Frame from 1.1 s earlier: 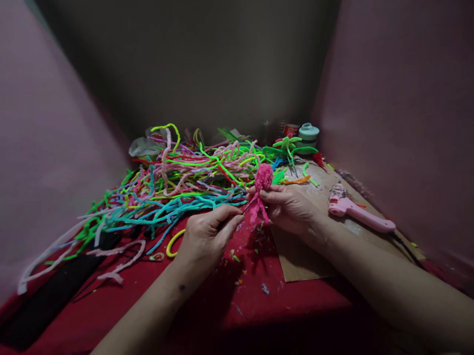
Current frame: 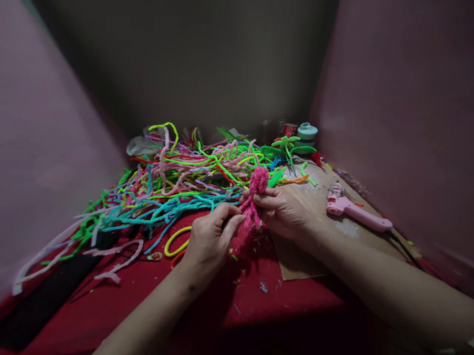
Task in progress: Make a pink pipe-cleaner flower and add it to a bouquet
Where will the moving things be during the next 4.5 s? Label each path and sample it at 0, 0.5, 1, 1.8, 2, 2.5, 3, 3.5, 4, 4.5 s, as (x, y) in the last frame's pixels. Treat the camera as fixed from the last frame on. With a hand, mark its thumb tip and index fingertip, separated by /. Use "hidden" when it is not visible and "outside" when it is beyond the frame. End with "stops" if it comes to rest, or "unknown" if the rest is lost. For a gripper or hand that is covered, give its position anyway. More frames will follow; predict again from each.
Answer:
left hand: (242, 216)/(241, 223) (249, 219)/(244, 221) (244, 218)/(246, 220) (245, 219)/(230, 211) (246, 219)/(233, 205) (237, 201)/(234, 196) (259, 205)/(257, 209) (254, 204)/(247, 212) (259, 207)/(253, 217) (256, 207)/(259, 215)
right hand: (254, 198)/(249, 194) (256, 197)/(252, 192) (256, 198)/(252, 192) (250, 202)/(249, 199) (250, 202)/(250, 200) (249, 202)/(250, 199) (250, 204)/(247, 207) (254, 201)/(256, 192) (252, 196)/(261, 201) (254, 198)/(262, 200)

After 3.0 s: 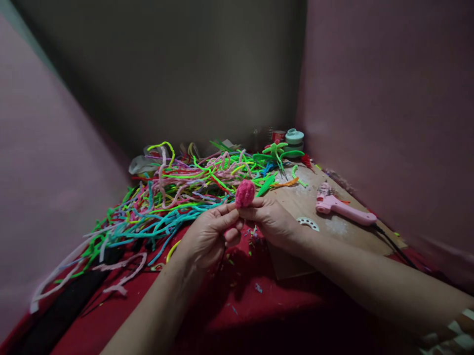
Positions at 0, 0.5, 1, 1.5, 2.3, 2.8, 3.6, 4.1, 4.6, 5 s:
pink pipe-cleaner flower: (244, 196) (243, 197) (248, 198) (249, 196) (216, 182) (212, 188) (224, 194) (227, 197) stops
tape roll with white perforated core: (307, 225) (307, 225) (307, 225) (307, 225) (301, 228) (234, 205) (238, 214) (247, 220) (244, 222) (242, 223)
thin dark stem wire: (223, 256) hidden hidden hidden (211, 234) hidden hidden hidden hidden hidden
left hand: (243, 211)/(244, 215) (240, 211)/(235, 218) (245, 213)/(242, 223) (244, 213)/(248, 220) (221, 196)/(214, 200) (217, 198)/(220, 200) (223, 206)/(224, 216) (224, 207)/(223, 219) (230, 204)/(231, 215) (234, 208)/(229, 219)
right hand: (237, 211)/(235, 214) (237, 208)/(240, 200) (238, 204)/(247, 208) (237, 206)/(247, 206) (305, 232)/(290, 213) (241, 213)/(225, 181) (243, 205)/(233, 215) (237, 207)/(236, 218) (233, 205)/(234, 209) (228, 213)/(232, 221)

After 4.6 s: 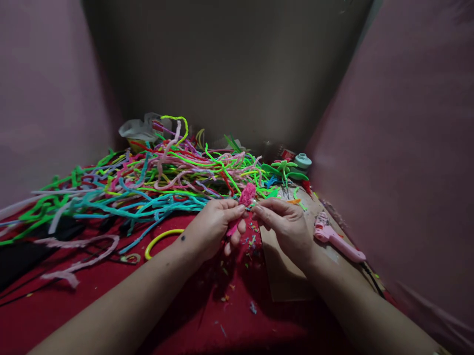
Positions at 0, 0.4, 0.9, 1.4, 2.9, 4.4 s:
pink pipe-cleaner flower: (247, 197) (251, 200) (256, 201) (258, 198) (265, 197) (262, 197)
left hand: (249, 207)/(248, 219) (251, 212)/(244, 223) (256, 212)/(246, 221) (260, 213)/(251, 218) (249, 219)/(255, 210) (260, 217)/(257, 221)
right hand: (256, 210)/(255, 214) (251, 216)/(251, 226) (251, 212)/(255, 225) (254, 208)/(250, 213) (257, 212)/(255, 208) (257, 212)/(255, 206)

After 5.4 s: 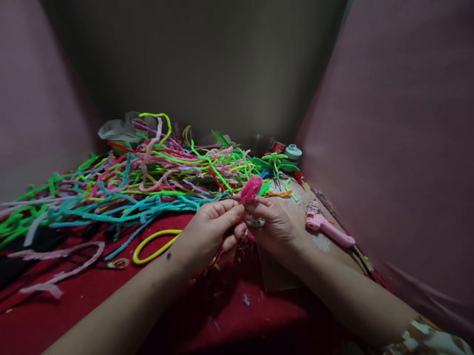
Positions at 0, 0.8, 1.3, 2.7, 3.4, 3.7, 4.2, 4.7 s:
left hand: (246, 206)/(245, 224) (246, 206)/(241, 217) (244, 207)/(240, 222) (243, 208)/(241, 214) (241, 206)/(237, 220) (244, 204)/(244, 214) (242, 214)/(238, 219) (244, 205)/(247, 219)
right hand: (247, 206)/(246, 206) (243, 206)/(243, 203) (244, 208)/(243, 206) (247, 206)/(239, 201) (242, 204)/(241, 201) (245, 206)/(236, 197) (243, 204)/(242, 200) (247, 205)/(241, 199)

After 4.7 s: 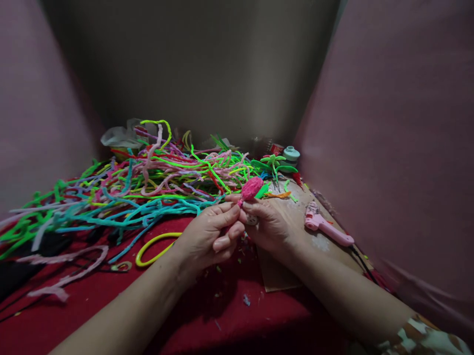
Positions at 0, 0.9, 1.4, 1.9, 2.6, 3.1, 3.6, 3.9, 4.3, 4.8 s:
left hand: (243, 207)/(246, 220) (243, 204)/(240, 220) (244, 210)/(247, 220) (240, 210)/(245, 212) (242, 207)/(243, 214) (235, 214)/(240, 218) (242, 210)/(242, 221) (241, 217)/(240, 217) (244, 208)/(243, 223) (245, 217)/(241, 220)
right hand: (246, 207)/(240, 201) (243, 205)/(232, 196) (243, 206)/(232, 200) (241, 206)/(232, 205) (245, 209)/(243, 212) (241, 206)/(234, 205) (244, 208)/(242, 214) (241, 207)/(237, 207) (241, 205)/(231, 198) (243, 202)/(232, 203)

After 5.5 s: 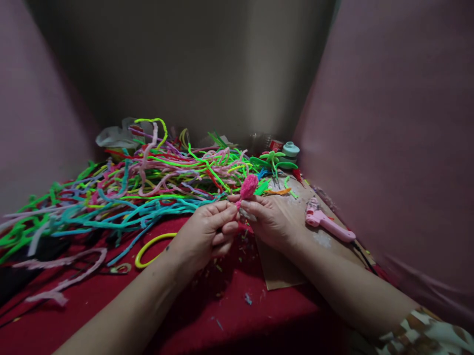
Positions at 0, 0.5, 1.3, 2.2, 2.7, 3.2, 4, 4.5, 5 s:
pink pipe-cleaner flower: (248, 188) (246, 191) (240, 184) (237, 183) (238, 183) (244, 187) (245, 187) (249, 189) (249, 192)
tape roll with white perforated core: (248, 215) (247, 218) (239, 209) (239, 207) (237, 209) (243, 216) (245, 219) (248, 217) (254, 222)
left hand: (242, 208)/(238, 217) (239, 215)/(238, 220) (234, 204)/(229, 220) (233, 203)/(227, 219) (231, 204)/(228, 217) (235, 208)/(236, 219) (233, 208)/(233, 221) (238, 209)/(231, 225) (239, 210)/(238, 223)
right hand: (242, 205)/(232, 199) (239, 205)/(233, 203) (252, 193)/(243, 197) (251, 195)/(251, 208) (247, 197)/(243, 198) (241, 206)/(232, 206) (240, 207)/(235, 211) (243, 207)/(239, 204) (242, 209)/(247, 217)

